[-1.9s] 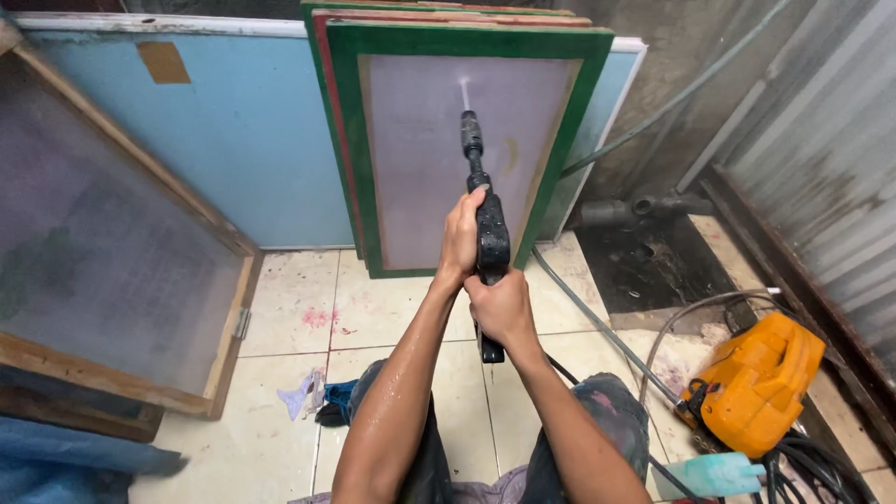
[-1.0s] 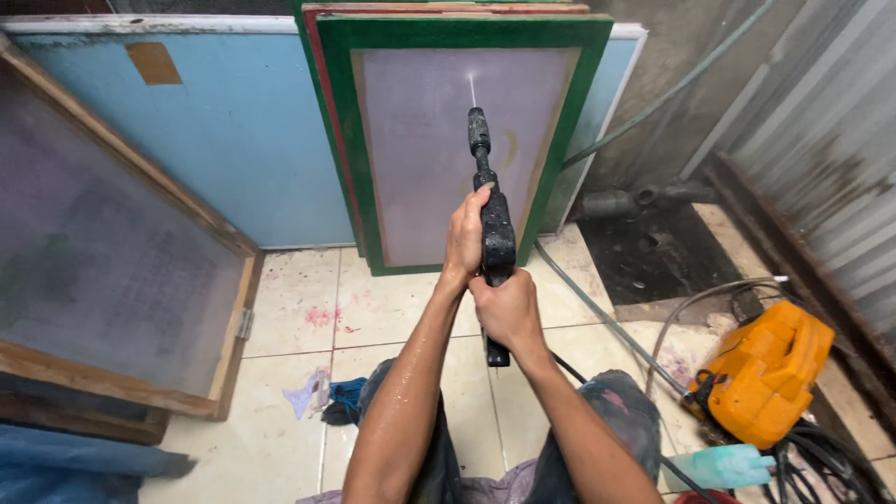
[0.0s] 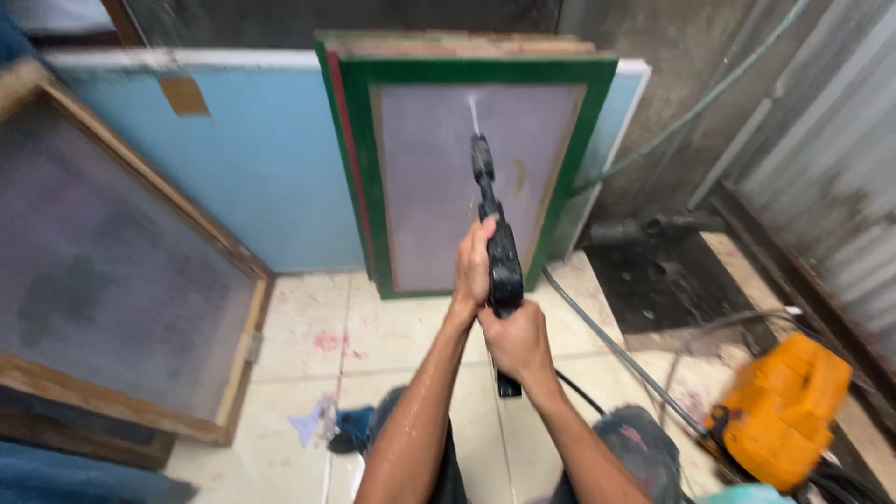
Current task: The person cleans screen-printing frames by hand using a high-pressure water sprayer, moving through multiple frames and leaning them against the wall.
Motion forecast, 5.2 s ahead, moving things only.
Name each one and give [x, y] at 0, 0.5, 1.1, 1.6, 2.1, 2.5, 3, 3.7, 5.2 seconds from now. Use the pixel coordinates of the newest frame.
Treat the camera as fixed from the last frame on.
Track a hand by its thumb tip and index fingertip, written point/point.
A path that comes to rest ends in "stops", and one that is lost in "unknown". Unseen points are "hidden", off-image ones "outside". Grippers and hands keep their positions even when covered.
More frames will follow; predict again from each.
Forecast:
black pressure washer spray gun: [503, 262] [491, 270] [504, 269] [506, 270] [524, 296] [546, 291] [546, 293] [543, 299] [547, 312]
left hand: [489, 221]/[505, 228] [484, 228]/[501, 245] [494, 231]/[505, 225] [493, 233]/[505, 222] [527, 245]/[522, 256] [544, 248]/[547, 245] [544, 249]/[544, 249] [538, 256]/[543, 258] [542, 271]/[541, 267]
right hand: [485, 307]/[491, 332] [474, 323]/[476, 339] [491, 322]/[492, 339] [492, 322]/[492, 338] [500, 329]/[498, 337] [522, 332]/[517, 351] [523, 333]/[521, 354] [521, 336]/[519, 359] [527, 348]/[525, 371]

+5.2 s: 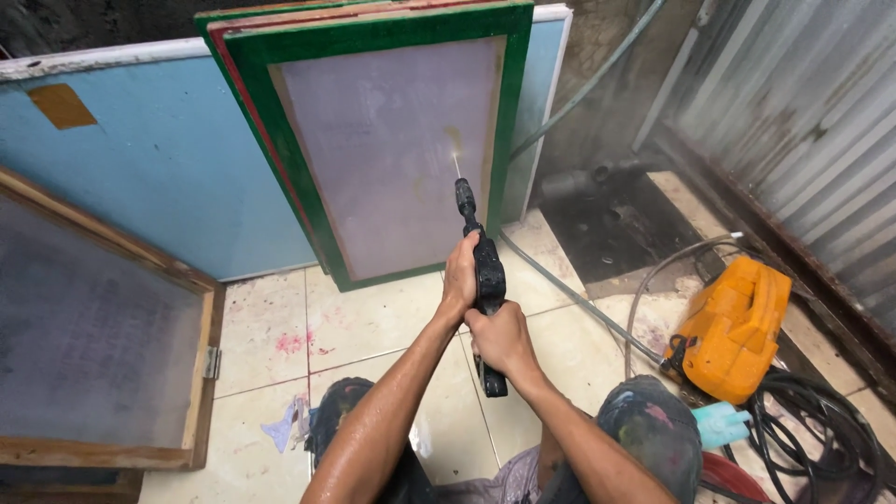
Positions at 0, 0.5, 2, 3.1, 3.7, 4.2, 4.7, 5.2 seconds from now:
black pressure washer spray gun: [489, 277] [489, 282] [489, 272] [481, 274] [487, 291] stops
left hand: [477, 236]/[481, 232] [477, 240]/[481, 237] [480, 230]/[483, 226] [467, 231]/[469, 225] [475, 247]/[478, 248] stops

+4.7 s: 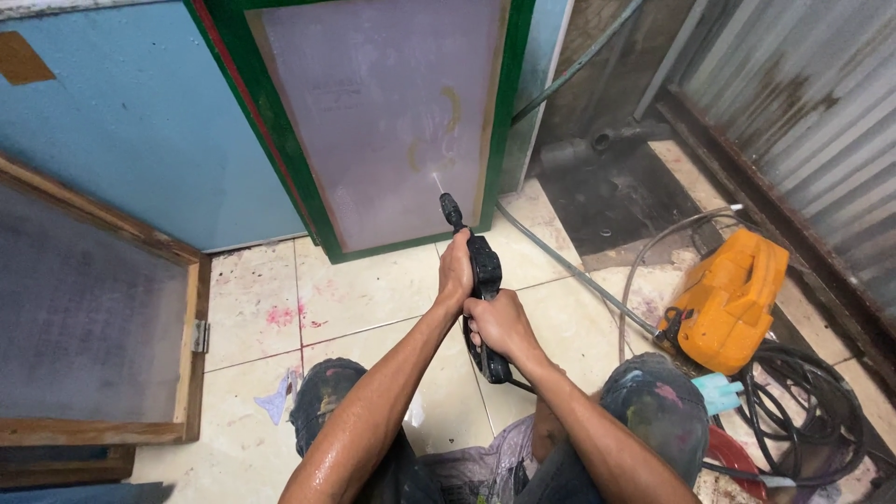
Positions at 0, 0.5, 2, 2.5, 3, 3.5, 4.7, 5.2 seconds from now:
black pressure washer spray gun: [484, 274] [485, 272] [491, 270] [494, 269] [464, 269] [450, 271] stops
left hand: [471, 228]/[473, 232] [475, 226]/[475, 227] [478, 222]/[480, 226] [489, 220]/[491, 230] [451, 214]/[433, 220] [429, 226]/[441, 231] [440, 226]/[428, 225] [442, 226]/[427, 222]
right hand: [470, 312]/[469, 322] [470, 310]/[469, 320] [475, 305]/[471, 316] [476, 304]/[472, 316] [455, 306]/[453, 322] [441, 314]/[444, 333] stops

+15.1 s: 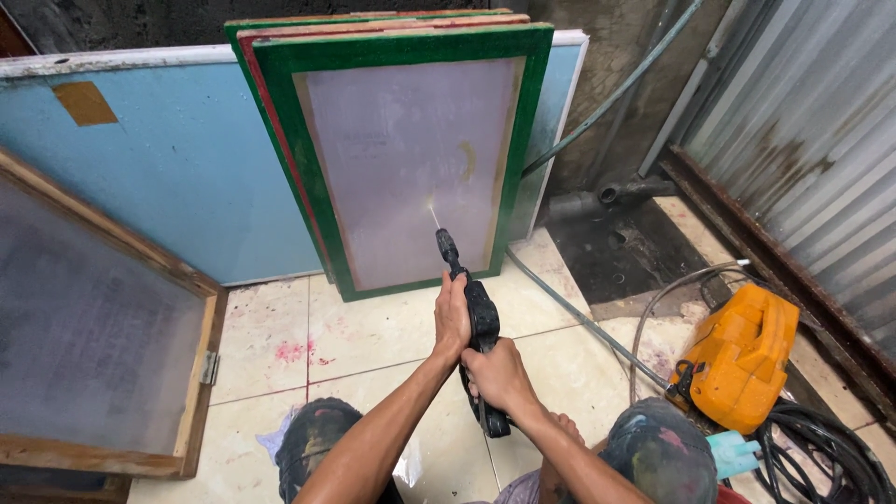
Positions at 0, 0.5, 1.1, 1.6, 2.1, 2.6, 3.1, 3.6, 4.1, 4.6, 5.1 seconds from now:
black pressure washer spray gun: [482, 321] [483, 318] [479, 318] [478, 323] [483, 326] [488, 323] [494, 328] [491, 311] [496, 319] [495, 305] [479, 328]
left hand: [464, 275]/[445, 270] [464, 274]/[446, 267] [461, 273]/[443, 266] [462, 275]/[447, 273] [466, 280]/[456, 277] [476, 276]/[465, 272] [483, 282]/[471, 277] [480, 267]/[469, 253] [484, 272]/[470, 267] [480, 265]/[464, 242] [455, 286]/[439, 267]
right hand: [469, 359]/[466, 377] [469, 356]/[465, 375] [464, 356]/[465, 381] [466, 359]/[466, 379] [471, 361]/[470, 381] [475, 358]/[476, 383] [480, 363]/[477, 387] [475, 352]/[487, 373] [480, 354]/[477, 383] [478, 354]/[489, 370] [467, 370]/[471, 395]

